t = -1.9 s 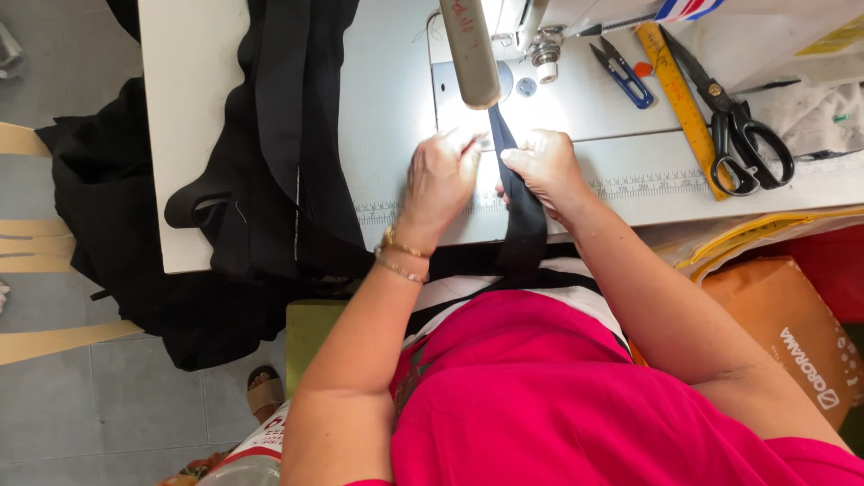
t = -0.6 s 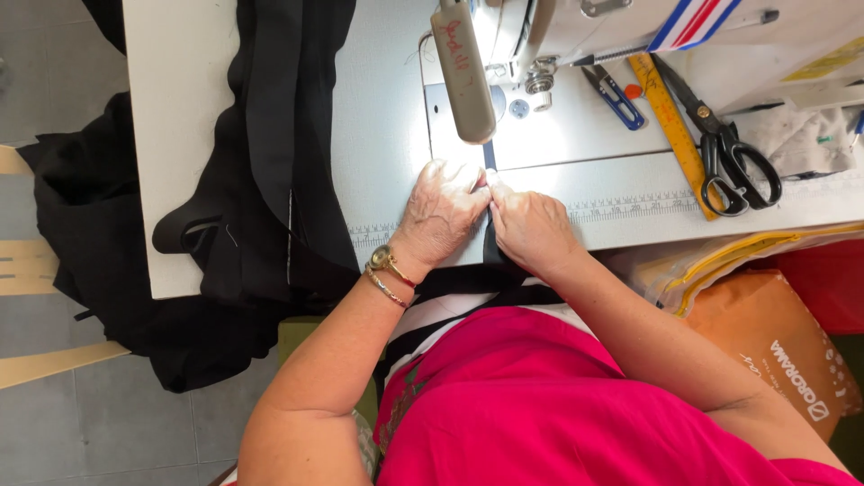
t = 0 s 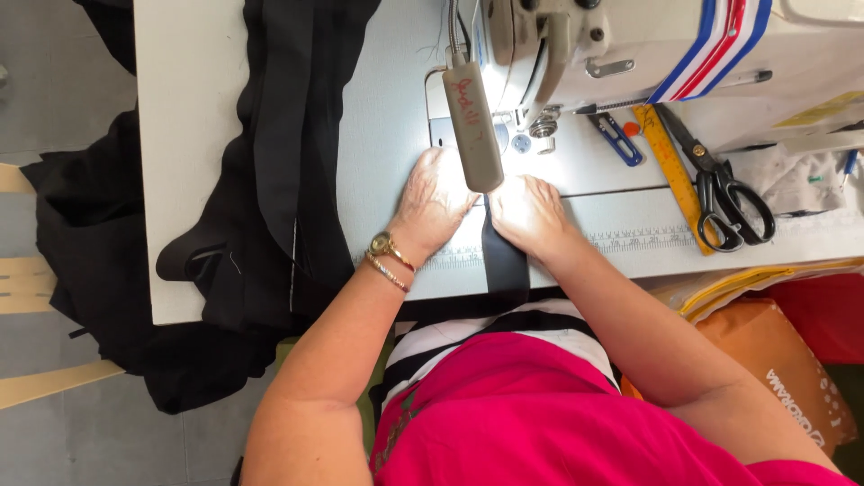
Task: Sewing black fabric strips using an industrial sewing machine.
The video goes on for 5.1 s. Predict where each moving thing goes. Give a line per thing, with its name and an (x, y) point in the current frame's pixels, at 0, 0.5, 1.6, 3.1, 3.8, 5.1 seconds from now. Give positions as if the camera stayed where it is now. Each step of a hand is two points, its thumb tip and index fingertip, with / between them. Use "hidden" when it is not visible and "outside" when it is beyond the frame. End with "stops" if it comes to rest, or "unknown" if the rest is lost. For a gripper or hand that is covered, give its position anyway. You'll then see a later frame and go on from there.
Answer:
long black fabric strip: (502, 254) (492, 235) (509, 255) (495, 275) (497, 267) (520, 266)
left hand: (485, 186)/(473, 170) (461, 192)/(475, 176) (500, 205)/(477, 181) (489, 213)/(488, 213) (491, 202)/(493, 191) (505, 252)/(471, 196)
right hand: (494, 190)/(504, 203) (493, 235)/(518, 185) (528, 230)/(526, 231) (496, 217)/(492, 202) (492, 201)/(507, 216) (502, 242)/(503, 237)

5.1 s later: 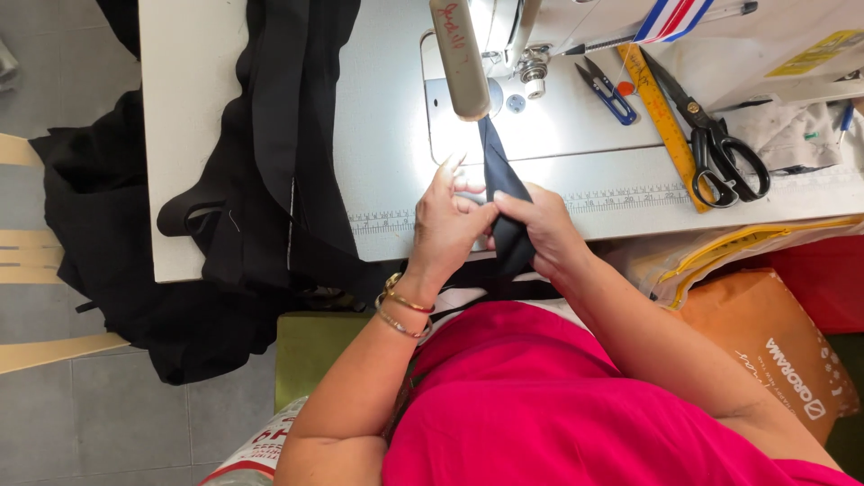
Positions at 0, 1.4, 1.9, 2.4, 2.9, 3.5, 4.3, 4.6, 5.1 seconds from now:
long black fabric strip: (509, 223) (508, 239) (502, 262) (507, 247) (503, 257) (502, 271) (498, 273) (499, 252) (497, 234)
left hand: (494, 207)/(461, 155) (497, 207)/(483, 184) (495, 214)/(479, 186) (486, 198)/(475, 205) (489, 157)/(492, 150) (483, 195)/(484, 192) (472, 190)/(470, 193) (476, 163)/(471, 170) (475, 147)/(464, 148)
right hand: (491, 199)/(493, 196) (515, 250)/(521, 223) (516, 237)/(511, 235) (489, 204)/(495, 177) (488, 206)/(498, 161) (491, 208)/(489, 179) (481, 200)/(491, 211) (485, 174)/(501, 196) (478, 156)/(496, 166)

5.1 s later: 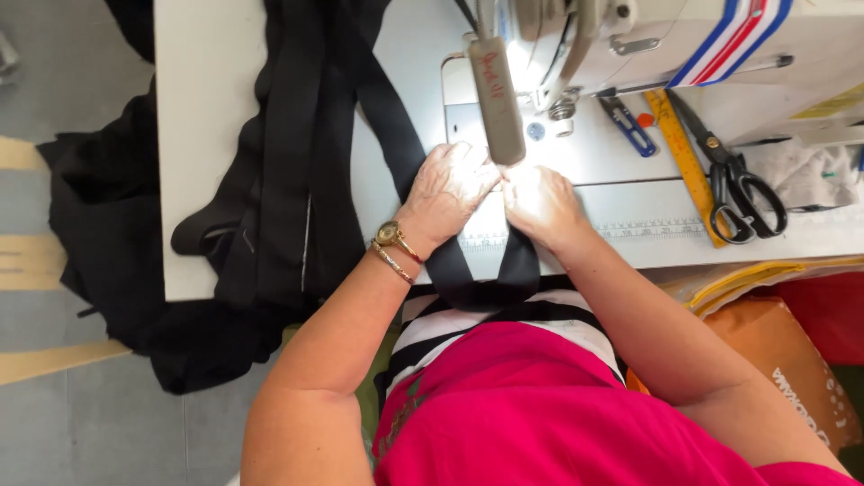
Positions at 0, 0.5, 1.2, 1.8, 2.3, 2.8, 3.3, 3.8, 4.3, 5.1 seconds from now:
long black fabric strip: (518, 263) (532, 270) (529, 254) (517, 257) (523, 243) (517, 266) (513, 271) (518, 298) (515, 300) (511, 256)
left hand: (501, 177)/(489, 176) (507, 346)/(510, 353) (472, 289)/(461, 305) (502, 197)/(500, 188) (514, 205)/(500, 189) (512, 216)/(497, 205) (489, 190)/(496, 187) (507, 222)/(507, 226) (500, 229)/(501, 229) (503, 175)/(494, 184)
right hand: (502, 184)/(518, 194) (532, 211)/(513, 162) (524, 199)/(530, 203) (500, 270)/(504, 264) (538, 281)/(537, 246) (544, 223)/(536, 208) (518, 220)/(519, 190) (520, 233)/(518, 211) (517, 239)/(510, 222) (511, 188)/(524, 202)

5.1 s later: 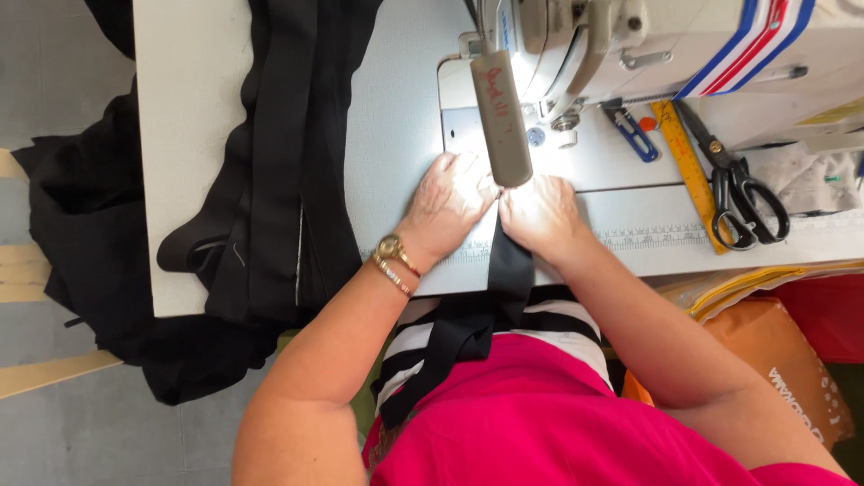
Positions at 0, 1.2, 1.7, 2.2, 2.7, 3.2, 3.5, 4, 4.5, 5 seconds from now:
long black fabric strip: (509, 267) (530, 262) (506, 269) (507, 280) (501, 289) (498, 295) (498, 298) (493, 275) (501, 254) (534, 263)
left hand: (501, 186)/(491, 194) (512, 208)/(499, 185) (507, 222)/(492, 201) (471, 190)/(494, 179) (504, 228)/(503, 228) (498, 235)/(502, 233) (497, 236)/(500, 236) (497, 205)/(493, 210) (511, 198)/(486, 193) (490, 216)/(493, 197)
right hand: (508, 196)/(521, 210) (545, 281)/(548, 243) (544, 244)/(531, 227) (516, 233)/(510, 198) (514, 239)/(511, 194) (510, 242)/(503, 213) (512, 243)/(505, 223) (507, 213)/(518, 224) (508, 199)/(518, 197) (541, 277)/(537, 240)

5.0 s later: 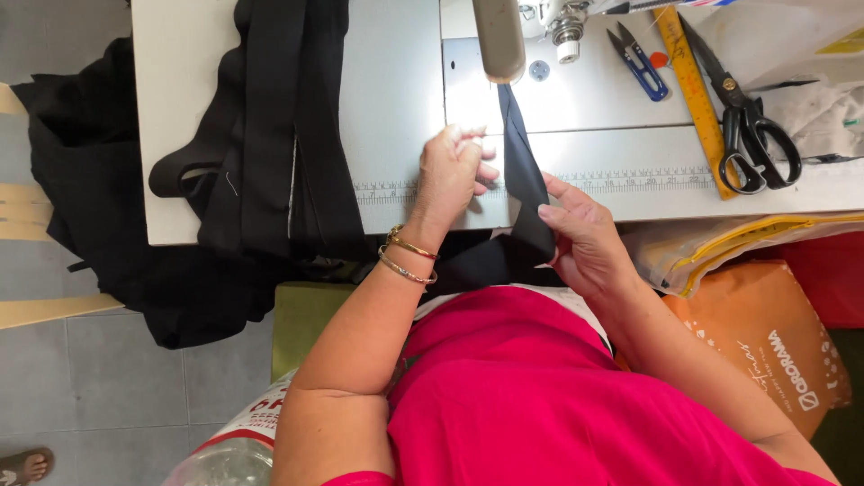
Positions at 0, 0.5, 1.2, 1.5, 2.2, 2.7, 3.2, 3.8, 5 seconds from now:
long black fabric strip: (527, 196) (517, 205) (522, 213) (520, 218) (511, 239) (512, 236) (515, 204) (504, 200) (517, 206)
left hand: (484, 147)/(488, 130) (517, 149)/(503, 126) (486, 115)/(483, 119) (501, 89)/(481, 99) (496, 162)/(498, 159) (493, 158)/(493, 159) (495, 116)/(483, 123) (499, 138)/(508, 125) (506, 156)/(497, 129)
right hand: (533, 208)/(532, 174) (533, 218)/(522, 193) (502, 172)/(505, 135) (516, 166)/(509, 119) (511, 169)/(511, 166) (506, 170)/(513, 174) (506, 131)/(520, 151) (500, 140)/(525, 96) (531, 204)/(520, 175)

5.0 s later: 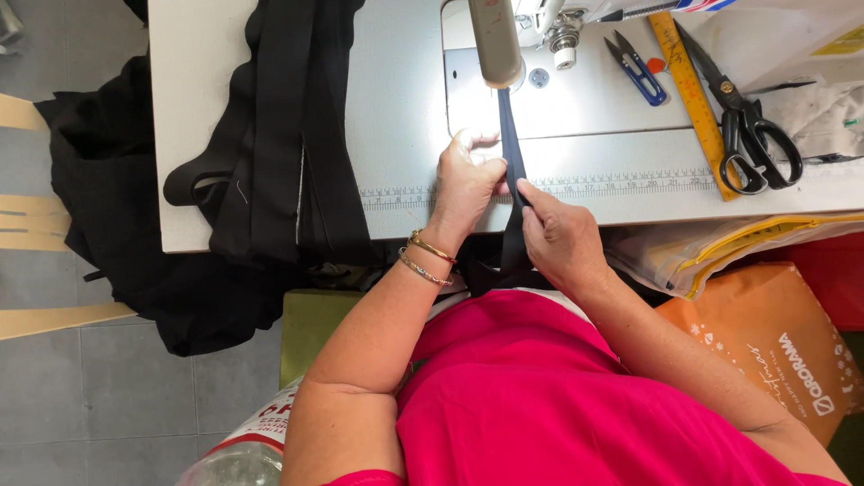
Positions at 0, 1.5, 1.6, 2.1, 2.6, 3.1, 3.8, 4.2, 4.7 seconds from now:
long black fabric strip: (516, 209) (510, 233) (509, 233) (502, 235) (504, 215) (498, 193) (524, 204) (519, 199) (516, 205)
left hand: (504, 161)/(495, 136) (498, 161)/(506, 155) (499, 163)/(506, 156) (493, 166)/(499, 162) (492, 140)/(493, 141) (490, 109)/(482, 112) (507, 130)/(489, 107) (509, 133)/(488, 108) (513, 141)/(491, 118)
right hand: (529, 206)/(517, 179) (512, 166)/(506, 143) (511, 166)/(503, 145) (508, 169)/(499, 161) (508, 148)/(513, 157) (508, 116)/(517, 130) (521, 184)/(523, 154) (536, 198)/(526, 166) (544, 158)/(536, 171)

